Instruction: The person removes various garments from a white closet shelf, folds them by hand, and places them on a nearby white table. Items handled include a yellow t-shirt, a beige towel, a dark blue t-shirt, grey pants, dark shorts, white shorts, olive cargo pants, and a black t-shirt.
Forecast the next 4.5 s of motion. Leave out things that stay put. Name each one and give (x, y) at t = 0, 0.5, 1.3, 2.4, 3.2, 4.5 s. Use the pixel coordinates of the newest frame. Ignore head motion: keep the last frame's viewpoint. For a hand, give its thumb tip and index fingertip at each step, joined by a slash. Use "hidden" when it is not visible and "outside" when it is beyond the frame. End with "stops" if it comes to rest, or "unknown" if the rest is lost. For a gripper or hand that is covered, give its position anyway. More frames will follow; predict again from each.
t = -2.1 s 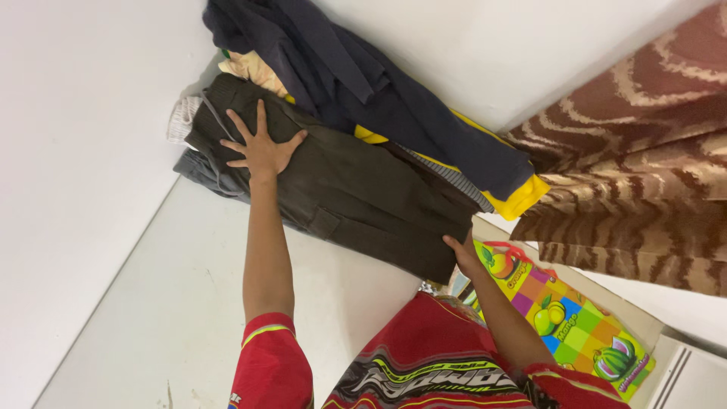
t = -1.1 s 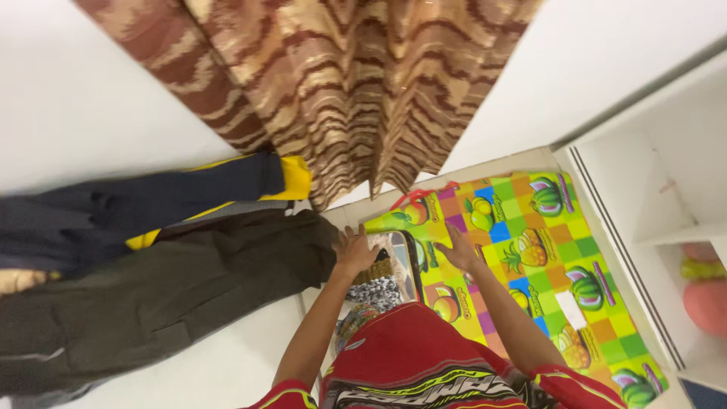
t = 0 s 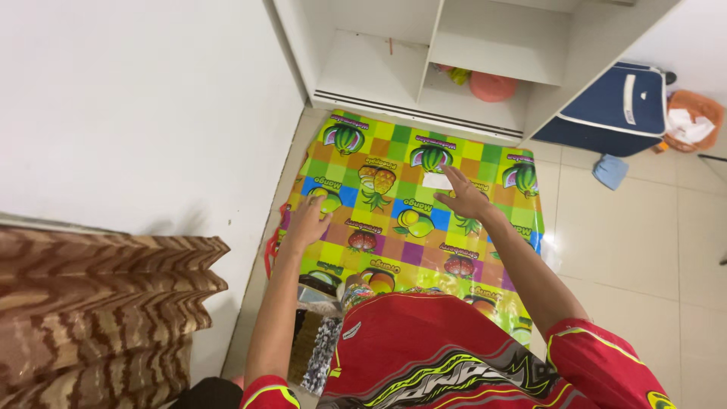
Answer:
left hand: (330, 215)/(323, 195) (380, 154)/(379, 134) (434, 78)/(437, 66) outside outside outside
right hand: (437, 197)/(443, 165) (481, 162)/(497, 130) (522, 102)/(528, 86) outside outside outside

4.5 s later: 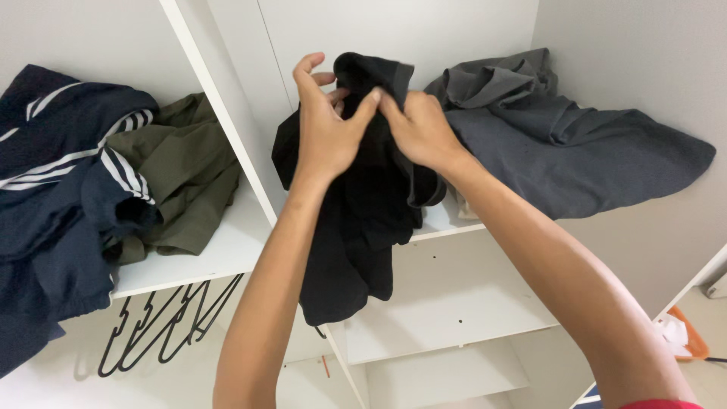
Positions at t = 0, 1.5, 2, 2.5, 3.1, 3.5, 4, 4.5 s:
black t-shirt: (381, 131) hidden (581, 176) (417, 234) (332, 348) outside outside outside
left hand: (371, 96)/(324, 60) (365, 201)/(345, 163) (344, 195)/(328, 169) (422, 225)/(396, 163) (295, 374)/(305, 309) outside unknown

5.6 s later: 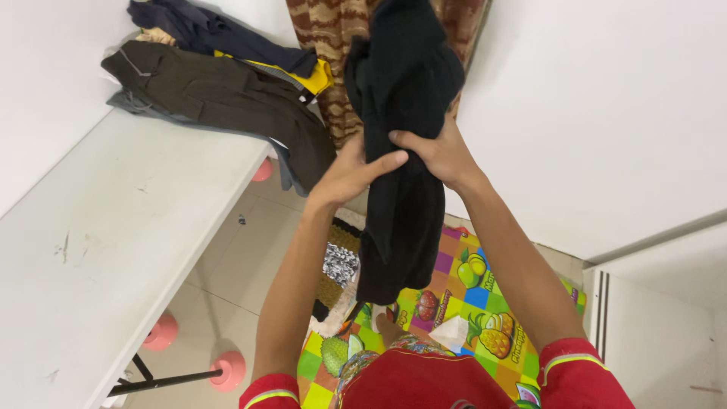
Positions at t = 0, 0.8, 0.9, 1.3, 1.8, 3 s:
black t-shirt: (403, 159) (242, 35) (236, 41) (211, 35) (214, 14) (218, 28)
left hand: (399, 142)/(391, 105) outside outside outside outside (169, 8)/outside
right hand: (396, 144)/(398, 114) (303, 141)/(290, 118) (312, 140)/(298, 121) (337, 124)/(330, 117) (304, 63)/(308, 49) (282, 59)/(286, 39)

